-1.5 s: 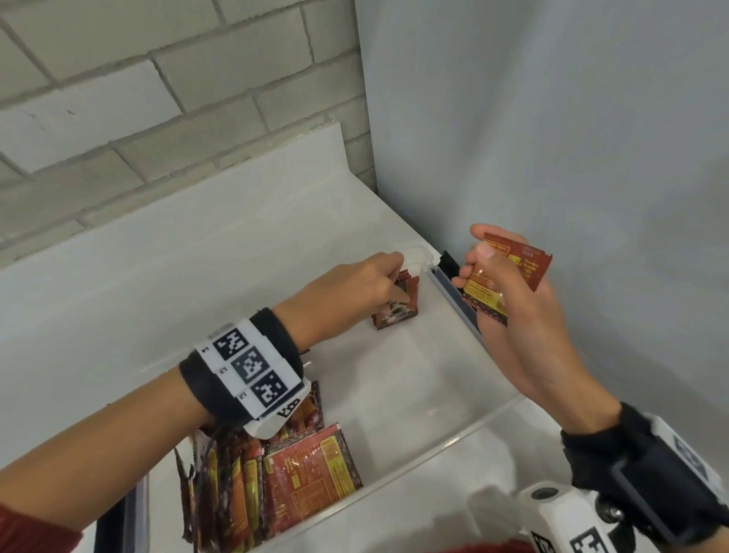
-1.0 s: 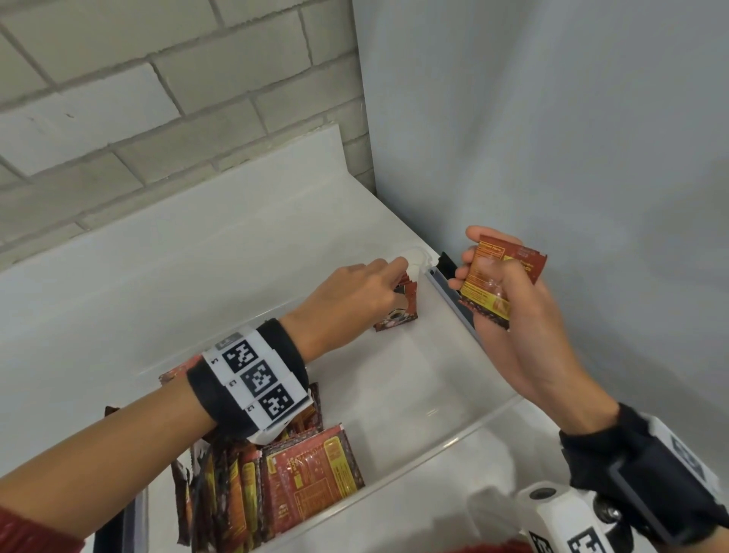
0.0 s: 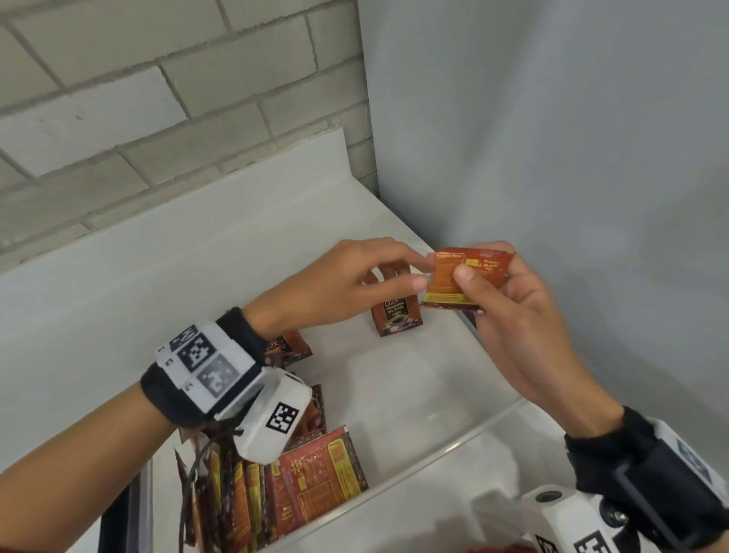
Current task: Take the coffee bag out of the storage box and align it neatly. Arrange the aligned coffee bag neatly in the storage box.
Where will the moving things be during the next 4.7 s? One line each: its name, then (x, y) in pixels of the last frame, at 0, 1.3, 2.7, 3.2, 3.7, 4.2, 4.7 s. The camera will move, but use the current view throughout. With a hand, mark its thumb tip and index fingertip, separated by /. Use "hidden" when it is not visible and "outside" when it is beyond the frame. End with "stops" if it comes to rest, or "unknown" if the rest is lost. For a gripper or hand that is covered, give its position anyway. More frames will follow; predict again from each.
red coffee sachet: (467, 278) (389, 298) (399, 308) (392, 310) (394, 323) stops
left hand: (423, 280)/(431, 269) (378, 278)/(382, 266) (376, 306)/(415, 274) (353, 311)/(361, 315) (370, 357)/(383, 334) (244, 515)/(257, 469) (209, 506)/(246, 466)
right hand: (462, 270)/(454, 251) (426, 287)/(413, 279) (397, 346)/(394, 324) (407, 343)/(398, 321) (407, 343)/(400, 321) (311, 447)/(297, 406) (293, 474)/(279, 443)

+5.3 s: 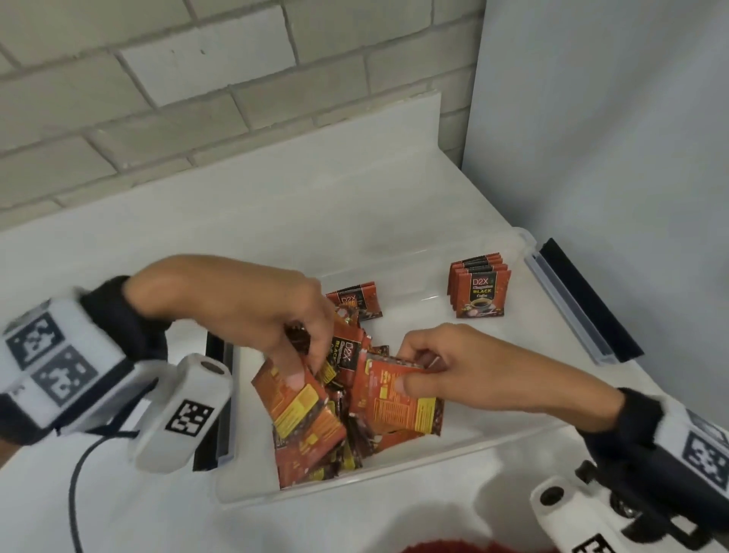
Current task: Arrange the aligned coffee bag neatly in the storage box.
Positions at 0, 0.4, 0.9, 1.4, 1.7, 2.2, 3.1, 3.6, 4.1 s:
bunch of red coffee sachets: (393, 395) (428, 303) (497, 247) (493, 212) (472, 221) (460, 216) (454, 215) (460, 213) (459, 221)
left hand: (313, 393)/(324, 383) (432, 278)/(423, 274) (503, 191)/(519, 223) (541, 237)/(538, 218) (492, 217)/(509, 206) (465, 198)/(483, 194) (448, 192)/(456, 180) (457, 211)/(444, 184) (433, 179)/(452, 189)
right hand: (387, 384)/(394, 381) (458, 266)/(435, 271) (520, 217)/(502, 201) (526, 193)/(511, 188) (509, 210)/(542, 168) (487, 224)/(516, 183) (458, 248)/(479, 215) (494, 219)/(502, 195) (477, 231)/(488, 207)

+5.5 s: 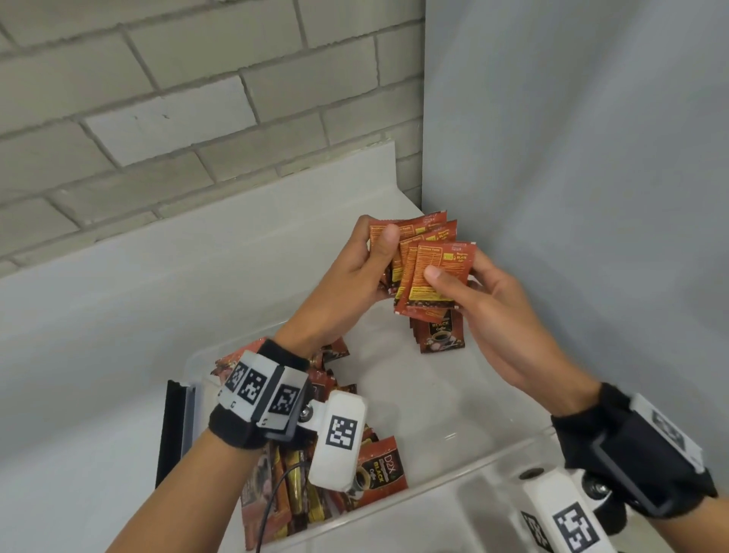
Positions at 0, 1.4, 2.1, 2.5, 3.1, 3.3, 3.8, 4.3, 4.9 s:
bunch of red coffee sachets: (423, 265) (407, 246) (420, 271) (426, 287) (461, 288) (452, 297) (452, 310) (460, 304) (455, 313)
left hand: (398, 229)/(402, 240) (377, 232)/(357, 205) (381, 209)/(390, 239) (391, 208)/(441, 251) (472, 334)/(472, 200) (464, 341)/(464, 216) (487, 379)/(471, 238) (482, 394)/(468, 237) (483, 361)/(473, 248)
right hand: (428, 267)/(425, 244) (447, 257)/(433, 240) (435, 263)/(426, 240) (425, 272)/(416, 251) (429, 278)/(448, 257) (415, 304)/(436, 275) (436, 251)/(418, 267) (435, 273)/(421, 254) (425, 301)/(427, 272)

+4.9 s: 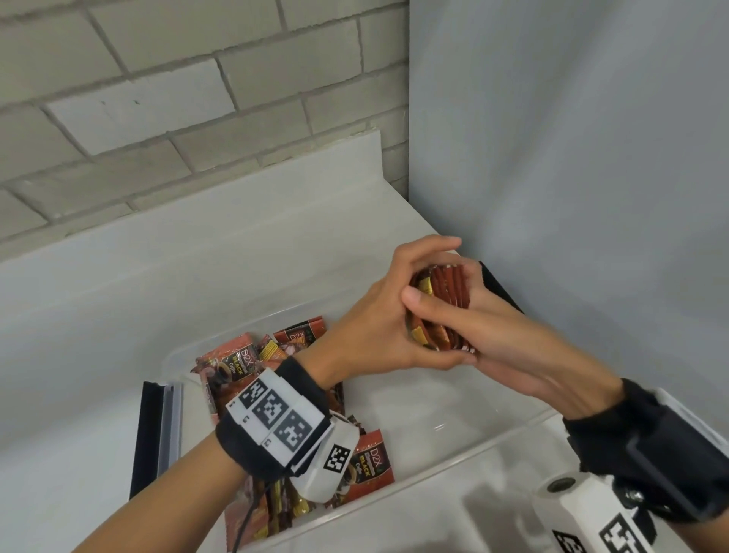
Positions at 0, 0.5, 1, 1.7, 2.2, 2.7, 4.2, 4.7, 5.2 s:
bunch of red coffee sachets: (440, 306) (448, 304) (478, 297) (499, 286) (533, 271) (516, 279) (490, 294) (492, 291) (534, 272)
red coffee sachet: hidden hidden (432, 287) (441, 293) (424, 321) (438, 318) (422, 320) (422, 320) hidden
red coffee sachet: hidden hidden hidden hidden hidden hidden (463, 276) (439, 299) (431, 311)
left hand: (467, 353)/(457, 239) (473, 367)/(461, 228) (423, 281)/(430, 252) (405, 263)/(431, 254) (409, 324)/(431, 324) (422, 325)/(437, 324) (436, 277)/(449, 263) (421, 270)/(444, 255) (421, 298)/(448, 293)
right hand: (408, 293)/(411, 263) (414, 327)/(407, 309) (447, 285)/(420, 276) (466, 278)/(437, 258) (503, 240)/(504, 232) (491, 250)/(480, 245) (516, 245)/(439, 257) (452, 296)/(433, 272) (502, 244)/(504, 242)

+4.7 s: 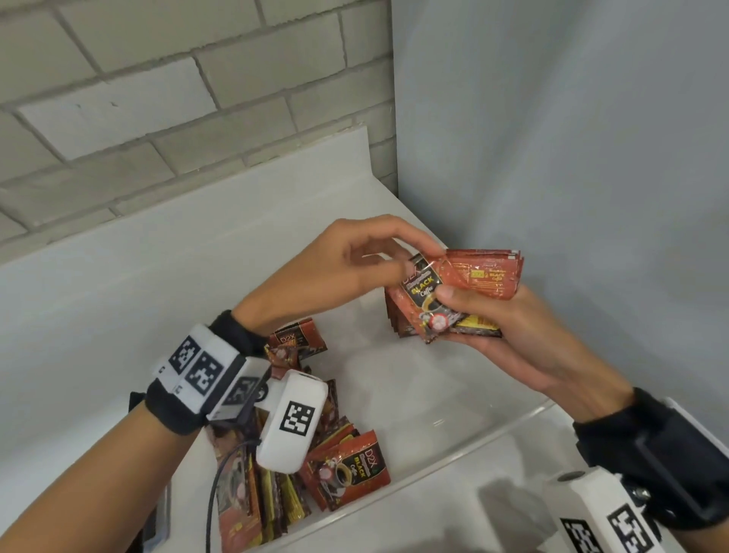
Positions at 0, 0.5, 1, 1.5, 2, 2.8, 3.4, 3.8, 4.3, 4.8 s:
bunch of red coffee sachets: (481, 287) (522, 266) (518, 268) (506, 271) (499, 270) (483, 282) (495, 283) (508, 270) (520, 266) (508, 270)
red coffee sachet: (426, 298) (421, 309) (425, 319) (428, 320) (426, 321) (422, 327) (422, 327) (422, 327) hidden hidden
red coffee sachet: hidden hidden hidden hidden hidden (454, 252) (436, 286) (431, 290) (426, 319) (432, 319)
left hand: (408, 268)/(432, 252) (411, 296)/(438, 290) (423, 314)/(434, 317) (418, 319)/(433, 322) (432, 311)/(439, 312) (435, 254)/(440, 227) (403, 234)/(433, 227) (416, 292)/(438, 264) (421, 322)/(448, 322) (419, 327)/(443, 329)
right hand: (440, 294)/(421, 270) (489, 239)/(492, 237) (493, 239)/(486, 236) (489, 257)/(477, 242) (477, 252)/(462, 239) (524, 230)/(439, 242) (452, 274)/(438, 248) (458, 265)/(459, 263) (490, 245)/(498, 255) (486, 246)/(482, 250)

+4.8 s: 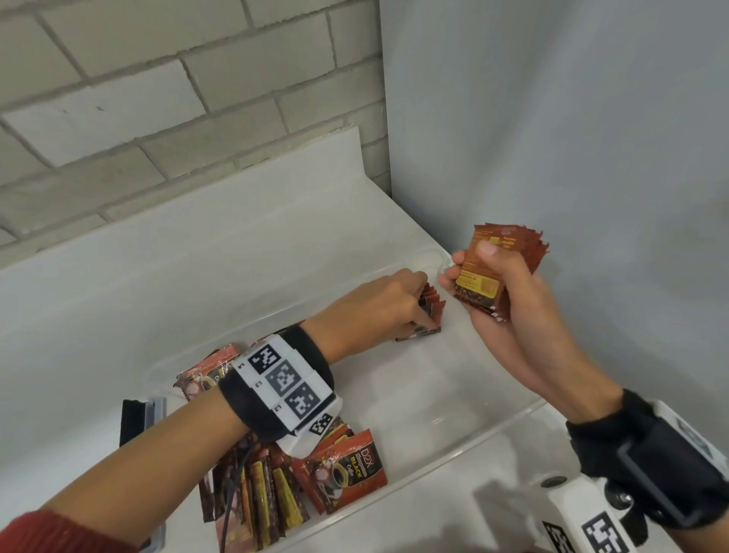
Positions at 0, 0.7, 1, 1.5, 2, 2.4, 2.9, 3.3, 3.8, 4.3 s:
bunch of red coffee sachets: (499, 269) (477, 276) (482, 281) (471, 300) (486, 287) (514, 271) (512, 273) (509, 274) (491, 276) (483, 289)
red coffee sachet: hidden (458, 270) (451, 277) (437, 284) (440, 288) (422, 305) (423, 319) (431, 321) (425, 323) (417, 328)
left hand: (413, 327)/(438, 328) (413, 261)/(422, 266) (427, 271)/(429, 243) (410, 267)/(429, 252) (410, 274)/(428, 258) (407, 296)/(426, 296) (407, 321)/(422, 327) (422, 334)/(439, 332) (430, 332)/(445, 325) (437, 283)/(446, 239)
right hand: (477, 245)/(473, 249) (454, 268)/(440, 248) (447, 271)/(431, 246) (470, 246)/(413, 259) (442, 283)/(433, 246) (494, 235)/(487, 214) (502, 234)/(487, 216) (506, 248)/(484, 223) (477, 258)/(463, 232) (458, 266)/(453, 235)

